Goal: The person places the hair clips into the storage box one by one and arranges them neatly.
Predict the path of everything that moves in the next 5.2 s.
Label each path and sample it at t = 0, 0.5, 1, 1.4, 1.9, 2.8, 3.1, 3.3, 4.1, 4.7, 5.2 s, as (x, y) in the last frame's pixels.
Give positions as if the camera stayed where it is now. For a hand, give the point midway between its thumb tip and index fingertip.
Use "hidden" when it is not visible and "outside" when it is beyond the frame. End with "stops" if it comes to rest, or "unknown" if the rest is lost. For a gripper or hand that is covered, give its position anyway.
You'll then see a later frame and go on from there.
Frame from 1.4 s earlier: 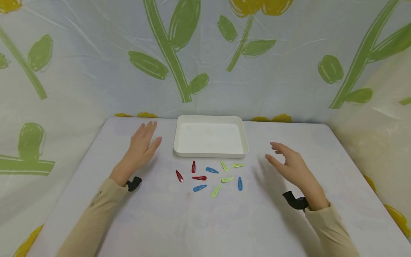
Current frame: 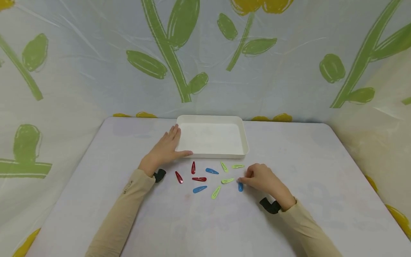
blue hair clip: (240, 186) (240, 185) (240, 185) (241, 185) (239, 184) (235, 173) (233, 166) (231, 161) (220, 137) (211, 119) (204, 115)
right hand: (244, 183) (244, 186) (244, 187) (243, 186) (241, 186) (238, 174) (236, 166) (233, 162) (222, 137) (213, 117) (206, 113)

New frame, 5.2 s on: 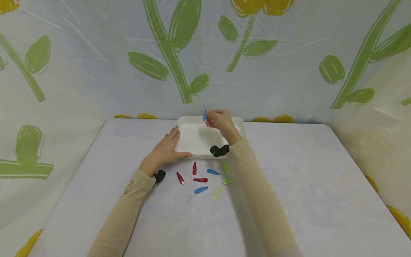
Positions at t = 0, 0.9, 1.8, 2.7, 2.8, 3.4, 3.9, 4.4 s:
blue hair clip: (205, 116) (197, 123) (194, 132) stops
right hand: (207, 114) (197, 123) (196, 131) (197, 132) (197, 132) (198, 124) (206, 124) (220, 133)

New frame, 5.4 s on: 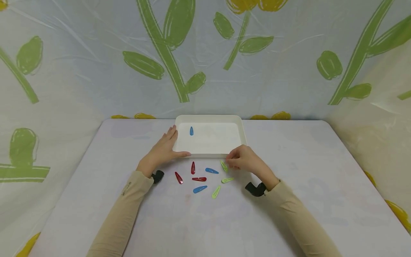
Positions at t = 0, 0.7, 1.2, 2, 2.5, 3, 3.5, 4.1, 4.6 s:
light green hair clip: (224, 166) (224, 166) (223, 165) (221, 166) (219, 167) (217, 159) (213, 148) (208, 133) (204, 120)
right hand: (227, 163) (226, 168) (226, 169) (224, 170) (223, 169) (220, 163) (216, 153) (209, 137) (204, 123)

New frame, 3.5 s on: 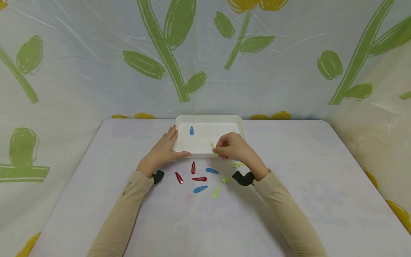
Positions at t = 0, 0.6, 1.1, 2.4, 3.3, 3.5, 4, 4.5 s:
light green hair clip: (214, 148) (208, 133) (204, 120) (202, 122) (201, 128) stops
right hand: (217, 153) (210, 137) (205, 123) (202, 122) (203, 128) (203, 129) stops

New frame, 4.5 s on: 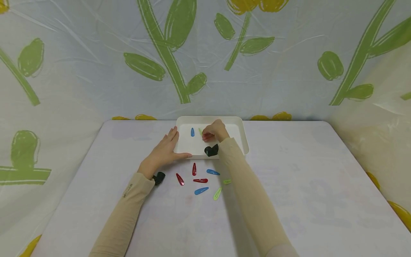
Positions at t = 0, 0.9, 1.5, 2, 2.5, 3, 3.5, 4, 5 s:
right hand: (204, 133) (203, 134) (206, 127) (208, 124) (213, 127) (225, 135) (234, 147) (239, 162) (239, 171)

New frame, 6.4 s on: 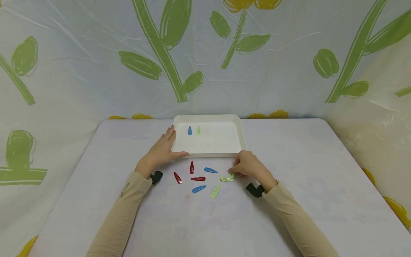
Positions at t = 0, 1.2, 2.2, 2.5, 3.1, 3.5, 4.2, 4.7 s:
light green hair clip: (232, 174) (228, 171) (226, 158) (224, 151) (219, 135) (216, 125) (211, 116) (209, 118)
right hand: (233, 173) (230, 170) (227, 158) (226, 152) (220, 136) (217, 124) (212, 116) (210, 119)

